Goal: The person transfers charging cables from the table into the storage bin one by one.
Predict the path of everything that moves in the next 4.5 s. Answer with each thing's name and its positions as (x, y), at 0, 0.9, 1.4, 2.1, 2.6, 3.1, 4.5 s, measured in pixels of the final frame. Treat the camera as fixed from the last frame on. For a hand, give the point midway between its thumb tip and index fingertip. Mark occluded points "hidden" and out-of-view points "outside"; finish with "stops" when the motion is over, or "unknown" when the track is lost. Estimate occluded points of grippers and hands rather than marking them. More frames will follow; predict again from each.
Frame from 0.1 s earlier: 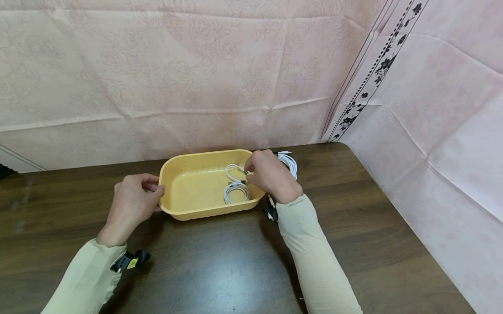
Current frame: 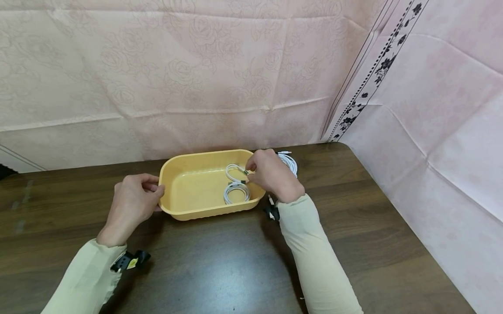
right hand: (254, 176) (255, 171) (256, 167) (259, 167) (261, 166) (262, 167) (264, 171)

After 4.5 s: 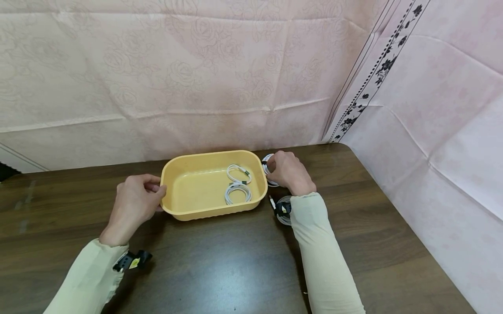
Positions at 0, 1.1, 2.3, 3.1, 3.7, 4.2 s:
right hand: (265, 172) (264, 174) (266, 180) (272, 182) stops

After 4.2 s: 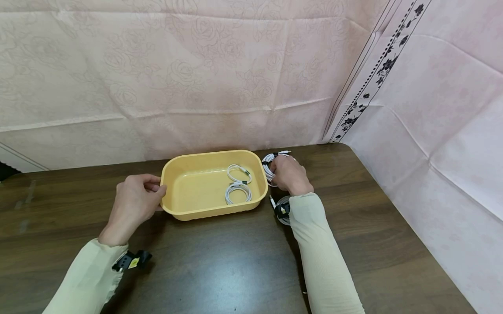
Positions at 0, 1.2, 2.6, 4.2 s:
large white coiled cable with black straps: (280, 167) (280, 165) (281, 162) (284, 157)
right hand: (272, 181) (273, 178) (274, 172) (279, 166)

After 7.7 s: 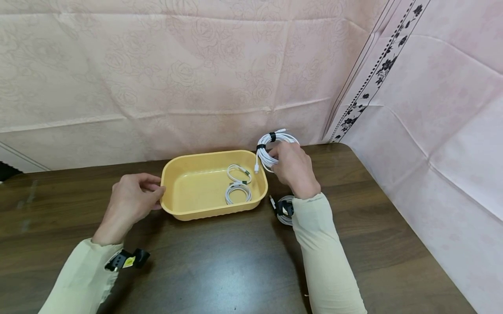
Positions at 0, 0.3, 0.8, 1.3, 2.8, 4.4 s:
large white coiled cable with black straps: (277, 151) (277, 151) (274, 150) (271, 151) (264, 152) (259, 153)
right hand: (270, 163) (269, 162) (267, 163) (263, 163) (257, 165) (254, 170)

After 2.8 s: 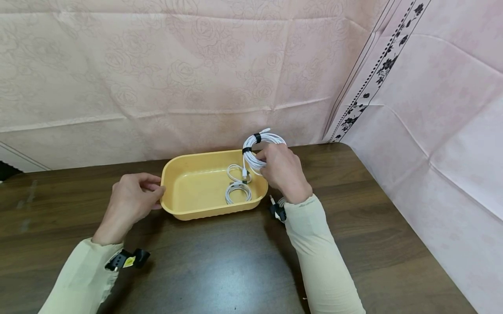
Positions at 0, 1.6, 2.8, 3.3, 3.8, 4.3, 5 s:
large white coiled cable with black straps: (264, 152) (259, 153) (252, 154) (248, 156) (245, 157) (241, 158) (236, 161)
right hand: (257, 165) (254, 169) (250, 172) (249, 175) (245, 177) (244, 177) (241, 180)

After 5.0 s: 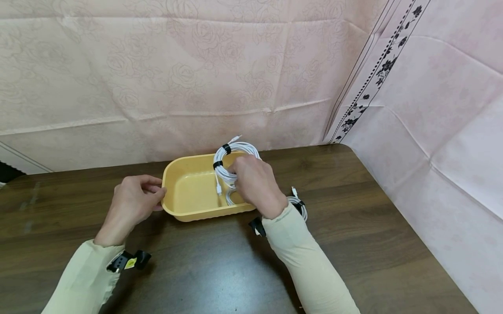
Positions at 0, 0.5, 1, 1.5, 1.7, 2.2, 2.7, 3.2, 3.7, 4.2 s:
large white coiled cable with black straps: (237, 162) (234, 163) (230, 165) (227, 167) (226, 168) (222, 171) (220, 172) (218, 175) (215, 176) (213, 179)
right hand: (241, 181) (238, 182) (233, 184) (231, 187) (231, 187) (227, 189) (226, 191) (223, 193) (222, 194) (217, 197)

